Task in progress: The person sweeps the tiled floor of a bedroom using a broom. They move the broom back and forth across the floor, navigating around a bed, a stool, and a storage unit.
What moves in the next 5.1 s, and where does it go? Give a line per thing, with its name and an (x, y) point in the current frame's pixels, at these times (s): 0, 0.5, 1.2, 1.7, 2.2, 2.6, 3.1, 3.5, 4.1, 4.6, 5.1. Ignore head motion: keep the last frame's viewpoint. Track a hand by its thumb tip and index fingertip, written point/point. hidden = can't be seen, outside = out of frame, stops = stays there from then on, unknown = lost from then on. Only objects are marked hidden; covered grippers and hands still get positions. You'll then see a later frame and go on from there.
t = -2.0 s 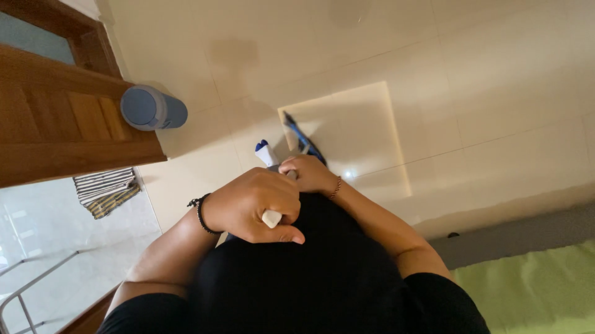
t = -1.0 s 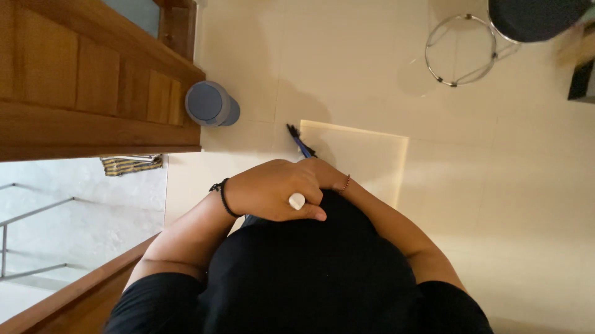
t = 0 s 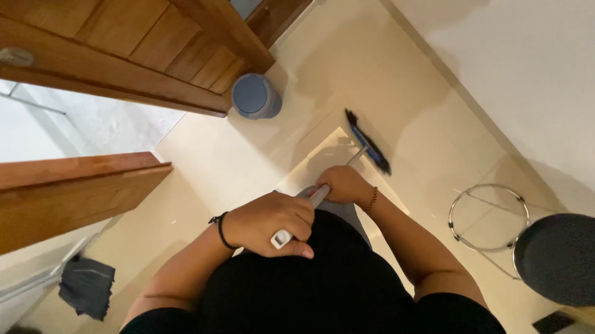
blue broom with gray handle: (342, 173) (316, 92) (278, 210) (232, 253) (299, 331) outside outside outside outside outside (197, 282)
left hand: (310, 258)/(287, 241) (320, 167)/(313, 165) (223, 302)/(208, 288) outside/(170, 323) outside outside outside outside outside outside outside
right hand: (312, 196)/(325, 192) (308, 123)/(309, 112) (266, 216)/(283, 212) (234, 243)/(246, 241) (302, 306)/(307, 301) outside (267, 319)/(275, 317) outside (179, 332)/(191, 329) (229, 315)/(241, 317) (198, 271)/(211, 267)

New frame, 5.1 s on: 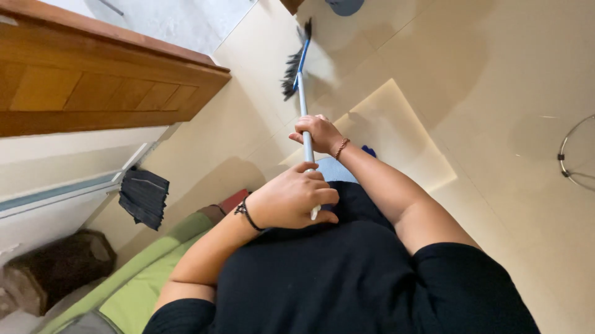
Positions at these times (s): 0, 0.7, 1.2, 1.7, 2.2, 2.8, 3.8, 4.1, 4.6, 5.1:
blue broom with gray handle: (306, 125) (402, 160) (350, 120) (517, 259) outside outside outside outside outside outside
left hand: (333, 224)/(324, 209) (361, 176)/(361, 174) (280, 165)/(283, 145) (435, 273)/(450, 273) (479, 319)/outside outside outside outside outside outside
right hand: (291, 135)/(304, 134) (371, 154)/(386, 167) (319, 129)/(321, 120) (465, 233)/(478, 237) outside outside outside outside outside outside

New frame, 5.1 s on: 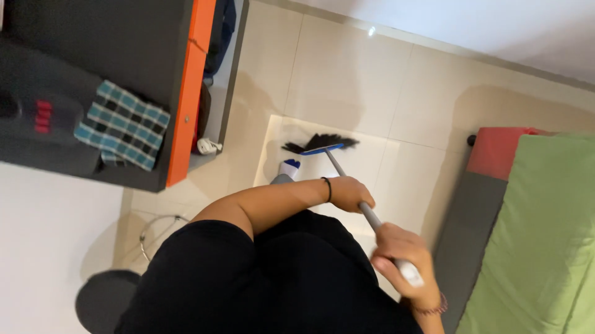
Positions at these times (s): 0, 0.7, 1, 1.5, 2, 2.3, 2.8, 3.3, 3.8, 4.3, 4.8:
blue broom with gray handle: (346, 181) (348, 154) (362, 258) outside (379, 269) (369, 220) (379, 137) (464, 150) (515, 126) (436, 212) (456, 166)
left hand: (364, 211)/(363, 211) (347, 165)/(349, 167) (356, 276)/(359, 273) outside outside/(416, 330) (342, 283)/(354, 276) (372, 230)/(391, 219) (480, 179)/(493, 178) (537, 166)/(563, 167) (465, 184)/(474, 191) (449, 208)/(465, 215)
right hand: (368, 261)/(376, 261) (356, 217)/(360, 221) outside outside (348, 289)/(353, 290) (339, 212)/(340, 209) (342, 130)/(349, 138) (412, 137)/(416, 148) (464, 109)/(460, 122) (410, 181)/(403, 192) (416, 129)/(408, 146)

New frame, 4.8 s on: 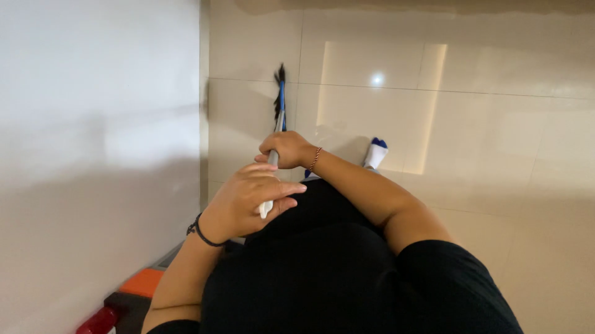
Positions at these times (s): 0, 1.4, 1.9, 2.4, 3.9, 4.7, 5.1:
blue broom with gray handle: (276, 144) (480, 80) (435, 41) (514, 57) outside outside outside
left hand: (296, 207)/(301, 191) (425, 87)/(429, 87) (479, 90)/(480, 77) (494, 34)/(491, 43) outside outside outside
right hand: (258, 160)/(277, 157) (426, 96)/(433, 99) (379, 81)/(383, 79) (450, 73)/(453, 79) outside outside outside

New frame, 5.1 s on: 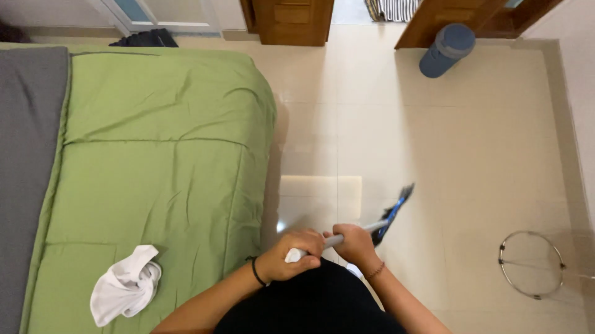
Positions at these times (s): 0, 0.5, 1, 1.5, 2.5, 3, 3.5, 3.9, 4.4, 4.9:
blue broom with gray handle: (349, 235) (348, 228) (392, 240) (424, 209) (463, 175) (502, 155) (554, 201) outside (582, 141) outside
left hand: (319, 262)/(314, 261) (344, 247)/(336, 247) (378, 278)/(369, 271) (443, 227)/(431, 226) (486, 174)/(478, 173) (510, 143)/(509, 138) outside/(589, 187) outside outside outside
right hand: (328, 236)/(337, 240) (326, 228)/(330, 229) (365, 237)/(375, 246) (387, 209)/(391, 215) (423, 173)/(423, 182) (452, 154)/(453, 166) (502, 195)/(500, 205) (544, 147)/(546, 160) (524, 150)/(525, 158) (559, 103)/(559, 104)

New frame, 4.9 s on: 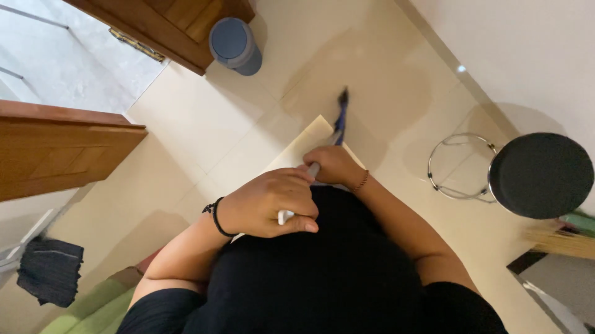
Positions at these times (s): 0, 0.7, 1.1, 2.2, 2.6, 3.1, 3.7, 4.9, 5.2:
blue broom with gray handle: (320, 160) (363, 97) (338, 92) (263, 82) (192, 107) (273, 166) (305, 154) (166, 164) (188, 191)
left hand: (315, 228)/(307, 219) (424, 117)/(399, 126) (353, 118)/(343, 129) (233, 90)/(245, 96) (177, 73)/(186, 85) (263, 75)/(271, 102) (363, 159)/(370, 154) (162, 175)/(167, 169) (163, 176)/(168, 179)
right hand: (305, 172)/(309, 166) (339, 124)/(353, 122) (328, 120)/(340, 114) (287, 102)/(290, 98) (235, 131)/(231, 115) (316, 156)/(305, 153) (328, 152)/(320, 147) (211, 170)/(207, 159) (230, 185)/(230, 187)

